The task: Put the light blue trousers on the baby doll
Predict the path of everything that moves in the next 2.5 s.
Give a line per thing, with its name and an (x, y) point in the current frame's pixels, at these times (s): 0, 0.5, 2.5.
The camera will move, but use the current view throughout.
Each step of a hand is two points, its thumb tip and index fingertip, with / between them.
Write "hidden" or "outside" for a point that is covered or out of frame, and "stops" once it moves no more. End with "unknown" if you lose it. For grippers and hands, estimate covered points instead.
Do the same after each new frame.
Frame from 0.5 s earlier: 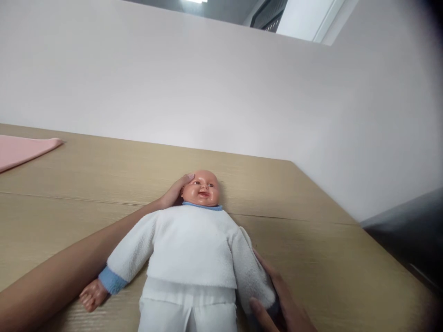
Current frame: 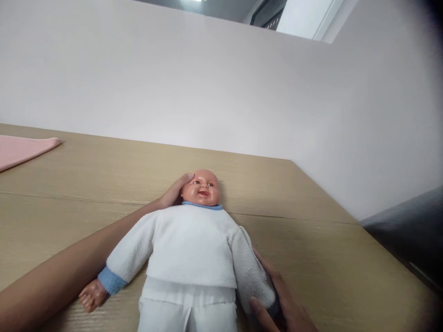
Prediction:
baby doll in white outfit: (190, 263) (190, 262) (183, 293)
left hand: (195, 173)/(207, 181) (195, 174)/(207, 181) outside

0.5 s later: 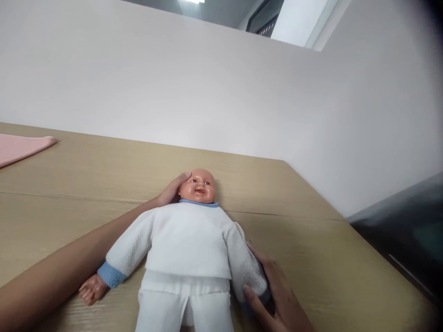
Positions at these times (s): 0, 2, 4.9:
baby doll in white outfit: (188, 258) outside outside
left hand: (193, 173)/(204, 180) outside unknown
right hand: (246, 290)/(248, 247) outside unknown

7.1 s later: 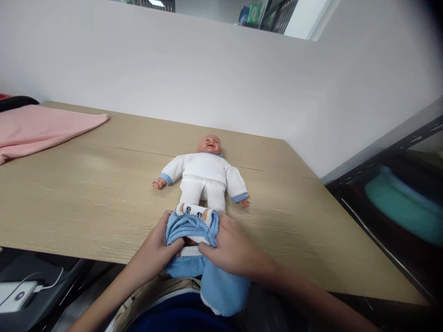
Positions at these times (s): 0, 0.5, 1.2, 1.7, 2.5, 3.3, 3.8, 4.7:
light blue trousers: (205, 255) (204, 259) (211, 242) (211, 220) (214, 205) (219, 211) (220, 206) (218, 204)
left hand: (181, 238)/(184, 221) (178, 244)/(175, 240) (188, 231)/(187, 216) (193, 214)/(194, 193) (195, 200)/(195, 194) (227, 196)/(220, 189) (217, 207)/(220, 201) (223, 194)/(223, 199)
right hand: (201, 241)/(189, 225) (200, 249)/(192, 231) (208, 229)/(199, 213) (207, 217)/(204, 195) (209, 200)/(207, 190) (228, 193)/(223, 193) (236, 184)/(228, 192) (235, 192)/(226, 198)

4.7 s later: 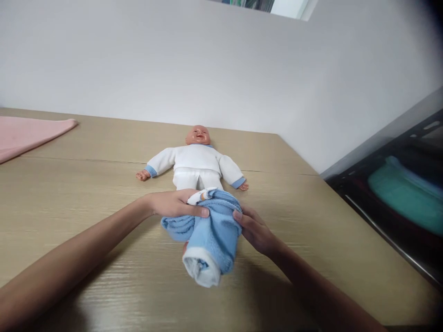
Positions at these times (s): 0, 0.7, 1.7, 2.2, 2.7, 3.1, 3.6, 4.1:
light blue trousers: (209, 231) (209, 220) (213, 224) (211, 220) (212, 219) (214, 223) (219, 240) (227, 244)
left hand: (213, 218)/(215, 220) (195, 236)/(209, 219) (212, 226)/(221, 215) (204, 239)/(203, 235) (204, 233)/(209, 226) (208, 230)/(212, 226) (216, 234)/(215, 228) (212, 241)/(216, 223)
right hand: (229, 214)/(219, 217) (227, 216)/(207, 225) (229, 268)/(214, 240) (219, 245)/(214, 222) (239, 246)/(227, 234) (219, 256)/(209, 222) (224, 256)/(223, 246) (240, 249)/(237, 239)

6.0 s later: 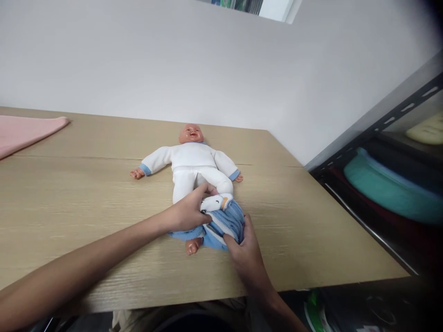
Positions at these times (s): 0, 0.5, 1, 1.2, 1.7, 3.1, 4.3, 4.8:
light blue trousers: (220, 222) (224, 222) (225, 217) (223, 214) (221, 208) (211, 207) (200, 197) (197, 187)
left hand: (209, 220)/(218, 197) (216, 219)/(217, 201) (218, 217)/(215, 200) (216, 217)/(213, 200) (218, 222)/(213, 199) (220, 211)/(221, 199) (179, 171)/(176, 173) (181, 158)/(176, 165)
right hand: (225, 231)/(229, 207) (232, 226)/(228, 210) (234, 218)/(230, 209) (232, 218)/(227, 207) (230, 209)/(221, 203) (227, 198)/(226, 196) (212, 169)/(211, 172) (207, 158)/(210, 162)

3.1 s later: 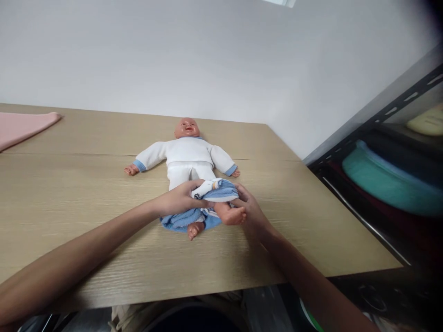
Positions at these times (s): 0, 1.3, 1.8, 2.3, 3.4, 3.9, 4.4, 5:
baby doll in white outfit: (189, 162) (190, 157) (190, 152) (191, 158) (192, 158) stops
light blue trousers: (207, 203) (196, 193) (193, 182) (196, 190) (195, 183) stops
left hand: (215, 207)/(217, 194) (174, 167)/(171, 168) (176, 154)/(171, 161) (167, 167)/(166, 172) (171, 156)/(169, 163) (171, 162)/(170, 168) (169, 154)/(174, 160) (171, 167)/(173, 169)
right hand: (223, 194)/(222, 191) (208, 164)/(208, 167) (202, 153)/(206, 157) unknown

